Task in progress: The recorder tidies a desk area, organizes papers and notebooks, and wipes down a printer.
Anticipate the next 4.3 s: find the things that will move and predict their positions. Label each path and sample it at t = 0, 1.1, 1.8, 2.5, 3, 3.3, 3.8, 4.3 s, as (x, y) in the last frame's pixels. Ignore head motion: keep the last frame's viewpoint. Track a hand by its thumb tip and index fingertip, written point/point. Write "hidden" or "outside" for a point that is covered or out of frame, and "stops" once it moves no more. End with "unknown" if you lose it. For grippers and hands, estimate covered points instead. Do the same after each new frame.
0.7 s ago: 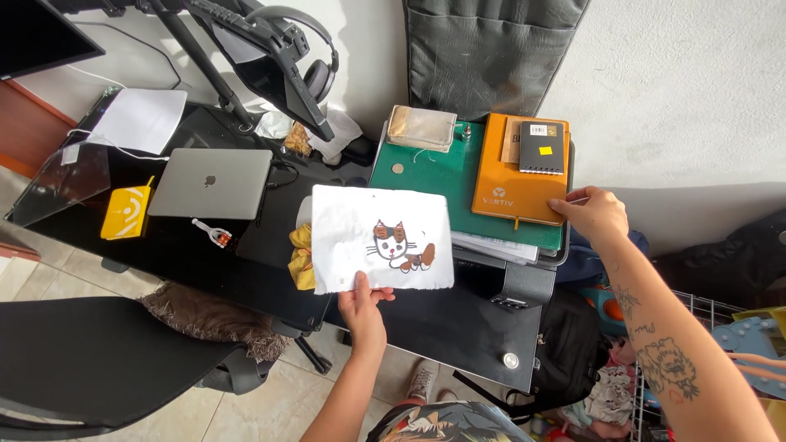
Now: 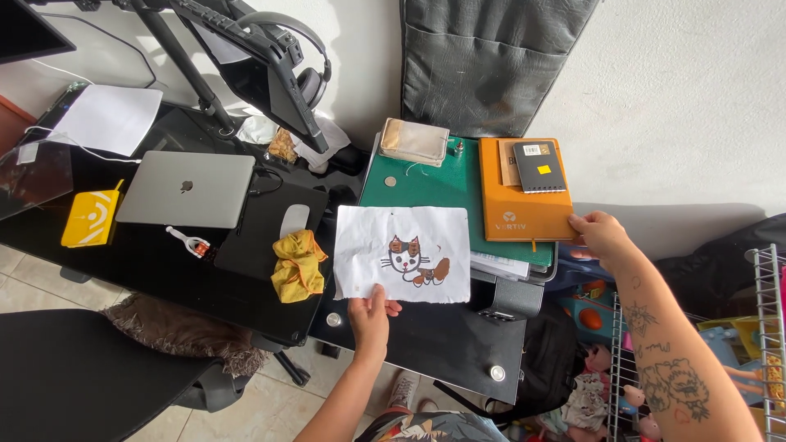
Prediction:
paper with cat drawing: (402, 254) (464, 192) (440, 195) (446, 195) (444, 188) (452, 178) (440, 192) (434, 186)
left hand: (379, 286)/(381, 288) (453, 215)/(454, 222) (411, 235)/(418, 237) (421, 234)/(427, 235) (415, 223)/(417, 232) (401, 199)/(396, 181) (390, 188)/(380, 184) (380, 175)/(373, 177)
right hand: (568, 216)/(568, 228) (571, 211)/(571, 220) (573, 209)/(570, 217) (560, 216)/(580, 225) (445, 249)/(465, 204) (457, 212)/(463, 197) (426, 248)/(435, 214) (419, 221)/(428, 194)

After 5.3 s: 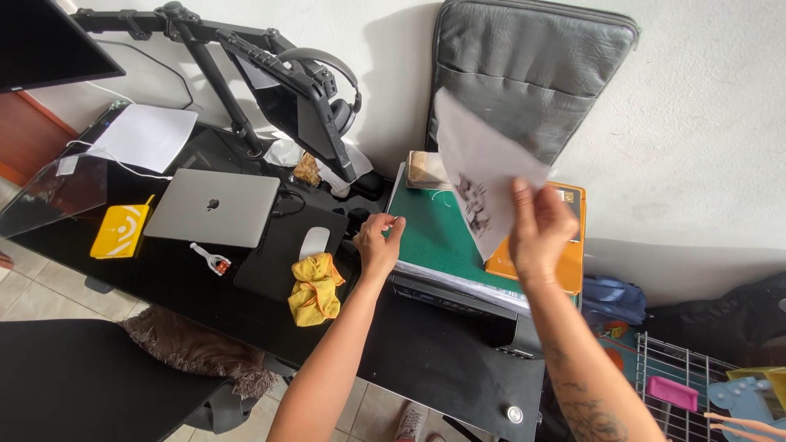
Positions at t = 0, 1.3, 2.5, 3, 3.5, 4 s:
paper with cat drawing: (481, 172) (517, 284) (512, 231) (490, 230) (490, 230) hidden
small black and brown notebook stack: (566, 199) (535, 204) (530, 187) (531, 178) hidden hidden
black office chair: (92, 383) (92, 383) (92, 383) (92, 383) (92, 383) outside
left hand: (402, 219)/(393, 224) (488, 260)/(504, 251) (512, 227)/(495, 206) (483, 286)/(468, 256) (322, 343)/(317, 334) outside
right hand: (520, 182)/(517, 191) (514, 233)/(525, 196) (510, 217)/(511, 193) (503, 209)/(523, 186) (357, 368)/(363, 352) (226, 393)/(237, 376)

